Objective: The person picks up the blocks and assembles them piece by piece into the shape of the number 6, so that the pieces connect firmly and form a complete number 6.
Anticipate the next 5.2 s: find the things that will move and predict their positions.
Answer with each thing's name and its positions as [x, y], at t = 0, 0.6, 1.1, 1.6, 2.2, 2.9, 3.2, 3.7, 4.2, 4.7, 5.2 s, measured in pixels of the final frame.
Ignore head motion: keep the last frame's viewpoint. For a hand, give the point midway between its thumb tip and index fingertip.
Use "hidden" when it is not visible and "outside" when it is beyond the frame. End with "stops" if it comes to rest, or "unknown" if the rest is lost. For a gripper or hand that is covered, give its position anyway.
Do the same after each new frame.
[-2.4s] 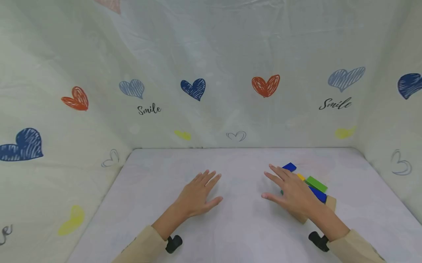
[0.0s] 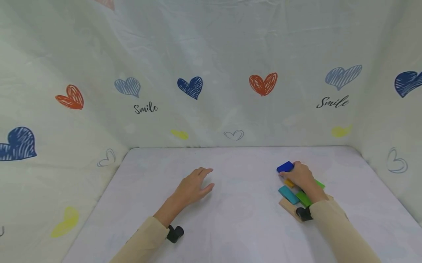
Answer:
short blue block: [286, 167] [275, 167] [254, 172] [236, 180] [217, 188] [210, 187] stops
left hand: [210, 179] [209, 179] [208, 179] [206, 181] [202, 186] stops
right hand: [289, 171] [277, 169] [256, 175] [236, 183] [217, 190] [209, 190] [208, 190] [207, 188] [208, 186] [221, 183] [259, 177]

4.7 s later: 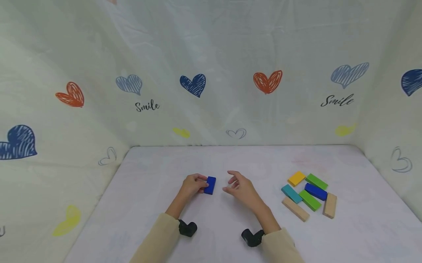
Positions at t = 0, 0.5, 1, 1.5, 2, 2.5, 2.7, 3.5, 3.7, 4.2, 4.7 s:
yellow block: [297, 179] [297, 179] [297, 179] [296, 178] [296, 178] [297, 178] [297, 178] [290, 172] [279, 171] [255, 171] [244, 168]
right hand: [224, 182] [262, 176] [291, 177] [301, 179] [299, 181] [300, 182] [300, 181] [293, 176] [281, 173] [257, 173] [246, 171]

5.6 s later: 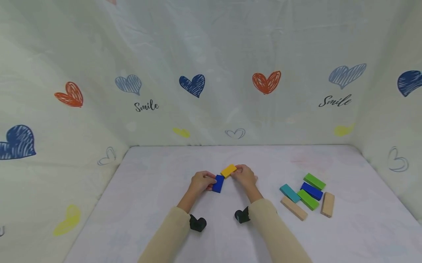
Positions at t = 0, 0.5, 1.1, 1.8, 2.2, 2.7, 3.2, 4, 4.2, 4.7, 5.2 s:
long natural wood block: [294, 208] [294, 208] [294, 208] [294, 208] [294, 208] [291, 206] [289, 204] [291, 206] [292, 206] [290, 206] [279, 205]
right hand: [232, 172] [230, 170] [230, 170] [231, 169] [237, 170] [265, 187] [286, 202] [293, 210] [295, 210] [293, 211] [281, 210]

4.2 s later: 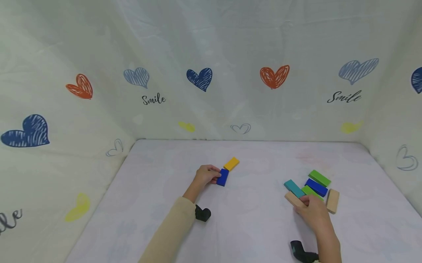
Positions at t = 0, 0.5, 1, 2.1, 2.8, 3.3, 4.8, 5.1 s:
long natural wood block: [295, 202] [294, 202] [282, 200] [252, 202] [235, 202] [227, 202] [222, 197] [222, 197]
right hand: [298, 206] [296, 206] [285, 205] [251, 203] [232, 202] [225, 202] [221, 195] [221, 195]

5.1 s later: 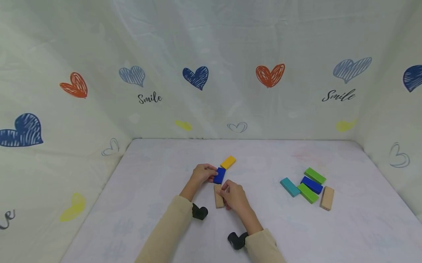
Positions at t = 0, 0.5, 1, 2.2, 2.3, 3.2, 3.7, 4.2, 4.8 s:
left hand: [215, 172] [215, 173] [215, 173] [210, 187] [212, 189] [215, 192] stops
right hand: [218, 194] [218, 192] [218, 192] [220, 195] [222, 196] [291, 188] [293, 192] stops

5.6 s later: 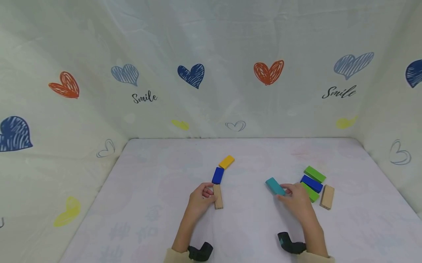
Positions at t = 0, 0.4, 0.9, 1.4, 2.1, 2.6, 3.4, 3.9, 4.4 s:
teal block: [276, 187] [262, 192] [247, 202] [237, 214] [228, 219] stops
right hand: [279, 194] [265, 197] [250, 207] [237, 219] [226, 219] [224, 219] [223, 218] [236, 207] [261, 192]

